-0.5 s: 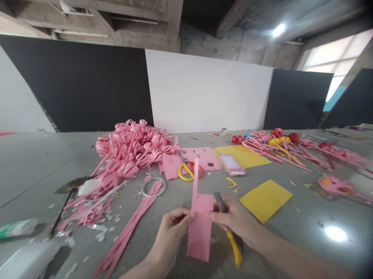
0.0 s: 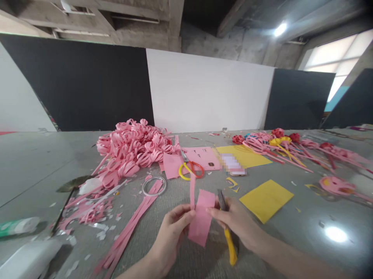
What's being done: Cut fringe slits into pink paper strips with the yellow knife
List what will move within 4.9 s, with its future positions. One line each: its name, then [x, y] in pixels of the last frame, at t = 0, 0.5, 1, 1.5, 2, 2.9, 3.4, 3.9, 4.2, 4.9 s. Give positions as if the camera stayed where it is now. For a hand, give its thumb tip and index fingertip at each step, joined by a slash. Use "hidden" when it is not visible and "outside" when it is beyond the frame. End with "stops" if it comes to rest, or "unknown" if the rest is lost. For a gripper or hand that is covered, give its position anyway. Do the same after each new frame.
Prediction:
pink paper strip with a slit: [202, 218] [209, 222] [209, 234] [212, 215] [212, 215] [208, 216] stops
yellow utility knife: [227, 229] [239, 198] [234, 184] [233, 182] [232, 192] [221, 199] stops
left hand: [196, 213]/[197, 214] [188, 221]/[191, 216] [187, 246]/[198, 239] [199, 243]/[203, 222] [200, 244]/[204, 221] [201, 243]/[199, 222] [199, 244]/[198, 226] [199, 242]/[197, 225] stops
right hand: [208, 209]/[219, 218] [223, 180]/[228, 178] [223, 185]/[227, 178] [226, 181]/[224, 180] [218, 200]/[216, 203] [208, 206]/[203, 206] [206, 208]/[200, 207] [207, 206]/[201, 207] [207, 204]/[202, 207] [208, 204]/[205, 208]

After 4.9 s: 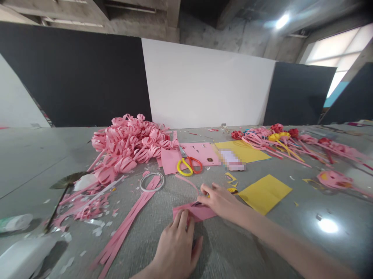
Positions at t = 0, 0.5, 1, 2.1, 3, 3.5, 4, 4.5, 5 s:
pink paper strip with a slit: [207, 211] [207, 211] [208, 210] [200, 217] [209, 213] stops
yellow utility knife: [219, 195] [220, 194] [226, 194] [225, 220] [230, 213] [218, 197] stops
left hand: [196, 235]/[196, 222] [197, 235]/[195, 220] [196, 236]/[196, 218] [183, 210]/[185, 215] [181, 227]/[191, 219] [185, 228]/[193, 221] stops
right hand: [206, 198]/[204, 203] [206, 198]/[205, 202] [211, 197]/[208, 196] [208, 217]/[210, 221] [210, 200]/[207, 201] [208, 201]/[197, 201] [207, 203]/[194, 203] stops

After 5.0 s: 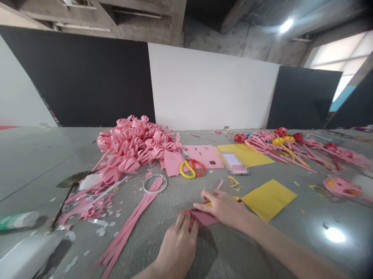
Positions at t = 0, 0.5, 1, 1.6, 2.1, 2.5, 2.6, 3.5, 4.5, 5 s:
yellow utility knife: [220, 202] [222, 201] [223, 202] [223, 202] [224, 201] [224, 201] [224, 201] [229, 223] stops
left hand: [187, 233]/[195, 222] [187, 231]/[196, 223] [187, 232]/[195, 224] [188, 231]/[196, 223] [188, 231]/[196, 226] [188, 230]/[196, 228] [188, 230]/[196, 227] [190, 214]/[195, 211] [195, 205]/[196, 208] [196, 203]/[195, 207]
right hand: [207, 207]/[197, 206] [209, 206]/[198, 205] [209, 205]/[200, 205] [210, 205]/[200, 204] [210, 206]/[200, 205] [210, 205]/[200, 205] [210, 205]/[200, 204] [212, 199]/[211, 202] stops

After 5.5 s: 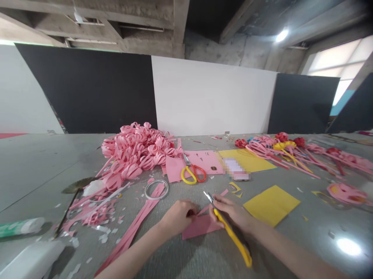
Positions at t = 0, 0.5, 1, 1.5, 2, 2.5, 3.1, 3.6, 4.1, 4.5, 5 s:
yellow utility knife: [228, 229] [222, 237] [222, 237] [222, 237] [223, 237] [222, 238] [225, 203] [218, 205] stops
left hand: [190, 214]/[195, 219] [190, 214]/[195, 216] [192, 211]/[194, 215] [187, 214]/[188, 216] [187, 216]/[190, 216] [186, 243]/[194, 231] [183, 246]/[198, 233] stops
right hand: [213, 203]/[213, 208] [207, 207]/[202, 211] [207, 208]/[202, 213] [207, 208]/[203, 216] [207, 208]/[204, 214] [207, 208]/[204, 216] [211, 205]/[209, 208] [209, 211]/[194, 207] [208, 213]/[194, 208] stops

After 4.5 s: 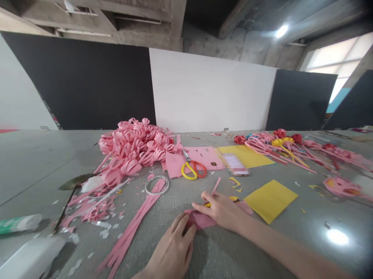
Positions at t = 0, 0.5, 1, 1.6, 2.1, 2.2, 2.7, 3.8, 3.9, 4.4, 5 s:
yellow utility knife: [218, 202] [218, 201] [219, 201] [220, 201] [221, 201] [220, 201] [230, 188] [224, 223] [224, 223] [225, 225] [224, 192]
left hand: [187, 238]/[200, 229] [187, 238]/[200, 229] [187, 239]/[200, 229] [187, 239]/[199, 228] [186, 239]/[198, 228] [186, 239]/[198, 228] [187, 237]/[199, 232] [191, 209]/[193, 209] [190, 209]/[193, 210] [186, 239]/[194, 229] [186, 245]/[194, 225]
right hand: [208, 207]/[195, 204] [206, 208]/[196, 206] [208, 208]/[198, 206] [210, 208]/[200, 206] [210, 207]/[201, 206] [210, 207]/[201, 206] [215, 194]/[207, 190] [210, 193]/[210, 205] [210, 193]/[210, 205] [210, 196]/[210, 205] [210, 194]/[208, 197]

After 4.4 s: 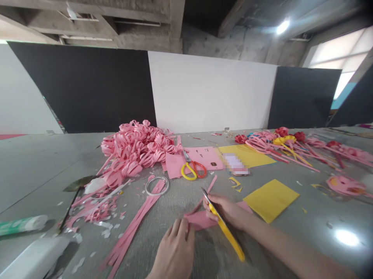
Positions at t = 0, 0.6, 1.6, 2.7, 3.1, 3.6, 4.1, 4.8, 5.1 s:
pink paper strip with a slit: [217, 216] [216, 216] [216, 217] [67, 230] [172, 239] [176, 234] [172, 228] hidden hidden
yellow utility knife: [223, 225] [223, 192] [215, 204] [244, 162] [241, 167] [238, 184] [239, 210] [236, 213] [236, 212]
left hand: [185, 238]/[193, 229] [185, 244]/[194, 225] [187, 245]/[194, 227] [152, 180]/[170, 175] [210, 222]/[216, 216] [210, 262]/[217, 227] [208, 261]/[217, 229] unknown
right hand: [208, 196]/[208, 205] [208, 194]/[207, 197] [204, 209]/[191, 206] [232, 164]/[223, 154] [229, 167]/[220, 159] [220, 180]/[216, 178] [222, 213]/[222, 213] [220, 218]/[219, 218] [219, 218]/[218, 217]

